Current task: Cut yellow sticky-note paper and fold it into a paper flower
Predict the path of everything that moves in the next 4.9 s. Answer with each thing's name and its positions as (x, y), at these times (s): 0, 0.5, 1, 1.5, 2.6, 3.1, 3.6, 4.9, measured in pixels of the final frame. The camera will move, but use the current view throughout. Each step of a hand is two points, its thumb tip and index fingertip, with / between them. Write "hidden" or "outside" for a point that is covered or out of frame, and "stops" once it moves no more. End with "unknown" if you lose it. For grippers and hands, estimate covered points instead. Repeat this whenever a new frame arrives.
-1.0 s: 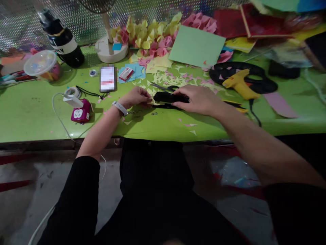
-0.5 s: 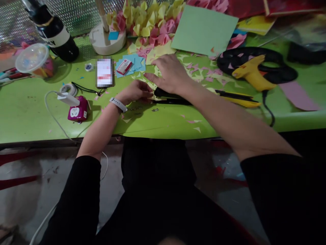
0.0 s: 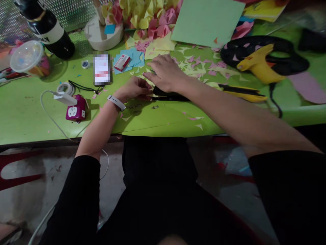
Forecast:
black stapler: (169, 95) (169, 94) (169, 94) (169, 95) (168, 94) (169, 88) (169, 91) (193, 49)
yellow paper flower: (152, 95) (152, 95) (153, 95) (153, 96) (148, 90) hidden hidden (150, 74)
left hand: (153, 93)/(150, 92) (154, 94)/(150, 92) (154, 93)/(150, 93) (153, 94)/(149, 92) (165, 58)/(164, 61) (176, 70)/(175, 80) (167, 64)/(174, 56) (146, 78)/(146, 71)
right hand: (142, 71)/(144, 68) (142, 72)/(141, 71) (142, 73)/(141, 72) stops

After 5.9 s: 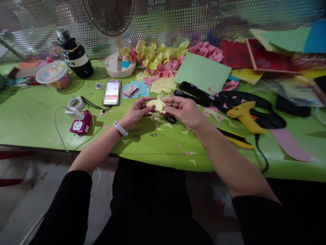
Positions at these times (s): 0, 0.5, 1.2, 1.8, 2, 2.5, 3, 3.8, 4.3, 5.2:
yellow paper flower: (156, 105) (156, 106) (158, 109) (160, 112) (159, 111) (158, 119) (158, 105) (159, 108) stops
left hand: (154, 107)/(154, 101) (154, 107)/(155, 101) (158, 111)/(158, 101) (158, 114)/(159, 101) (159, 117)/(159, 103) (160, 122)/(160, 108) (158, 113)/(157, 100) (154, 107)/(155, 106) stops
right hand: (161, 109)/(160, 103) (161, 109)/(159, 104) (158, 115)/(155, 109) (160, 116)/(158, 112) (159, 116)/(158, 112) (162, 112)/(161, 113) (161, 107)/(163, 107) (161, 109)/(162, 108) stops

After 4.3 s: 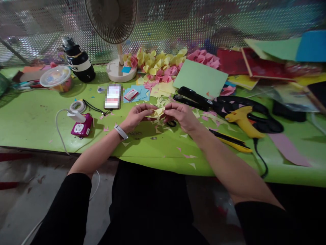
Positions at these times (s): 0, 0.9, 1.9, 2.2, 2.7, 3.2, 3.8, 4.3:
left hand: (154, 111)/(156, 110) (155, 112)/(157, 110) (156, 113)/(156, 107) (156, 112)/(157, 108) (155, 112)/(158, 109) (157, 112)/(158, 109) (154, 108)/(156, 105) (157, 113)/(159, 103)
right hand: (161, 113)/(163, 113) (160, 114)/(161, 114) (161, 113)/(160, 109) (163, 111)/(160, 111) (162, 113)/(159, 113) (160, 113)/(157, 113) (161, 114)/(158, 103) (163, 110)/(159, 107)

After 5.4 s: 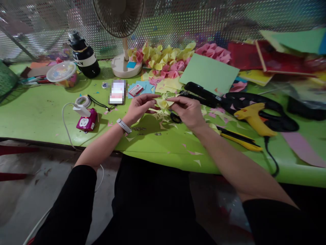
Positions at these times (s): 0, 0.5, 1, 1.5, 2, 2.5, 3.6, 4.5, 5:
left hand: (156, 101)/(160, 97) (155, 101)/(159, 98) (157, 103)/(160, 97) (156, 105)/(159, 101) (156, 104)/(159, 101) (154, 106)/(159, 101) (159, 107)/(162, 105) (158, 107)/(162, 102) (156, 107)/(161, 102)
right hand: (168, 105)/(165, 101) (168, 106)/(165, 102) (168, 107)/(164, 104) (175, 98)/(171, 97) (173, 99)/(169, 98) (168, 103)/(169, 103) (166, 104)/(173, 99) (167, 106)/(174, 101) (169, 103)/(169, 102)

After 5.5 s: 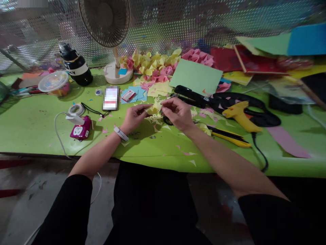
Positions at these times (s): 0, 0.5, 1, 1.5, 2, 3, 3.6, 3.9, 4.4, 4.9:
right hand: (161, 110)/(160, 107) (161, 110)/(162, 107) (161, 111)/(154, 109) (161, 113)/(155, 113) (159, 112)/(155, 113) (159, 114)/(155, 112) (159, 111)/(155, 104) (160, 110)/(155, 107) (163, 110)/(156, 106) (164, 108)/(159, 105)

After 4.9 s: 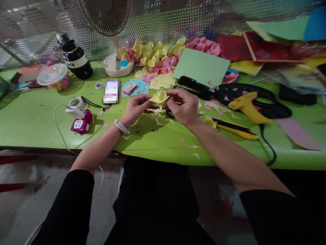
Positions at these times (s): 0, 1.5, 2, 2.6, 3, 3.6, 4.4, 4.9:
yellow paper flower: (159, 97) (145, 91) (149, 94) (145, 94) (147, 102) (144, 100) hidden hidden
black-handled scissors: (169, 111) (169, 111) (169, 111) (157, 106) (160, 104) (168, 109) (176, 107) (171, 101)
folded yellow sticky note: (130, 110) (130, 110) (130, 110) (130, 110) (130, 110) (130, 110) (137, 89) (142, 90)
left hand: (153, 100)/(155, 96) (141, 92)/(140, 99) (145, 96)/(143, 101) (141, 93)/(140, 99) (144, 99)/(139, 107) (130, 115)/(128, 109) (138, 93)/(139, 92) (142, 96)/(139, 96)
right hand: (166, 99)/(161, 96) (176, 101)/(176, 101) (173, 96)/(169, 90) (156, 110)/(152, 114) (158, 113)/(155, 115) (173, 115)/(175, 113) (180, 112)/(183, 110) (172, 111)/(174, 107)

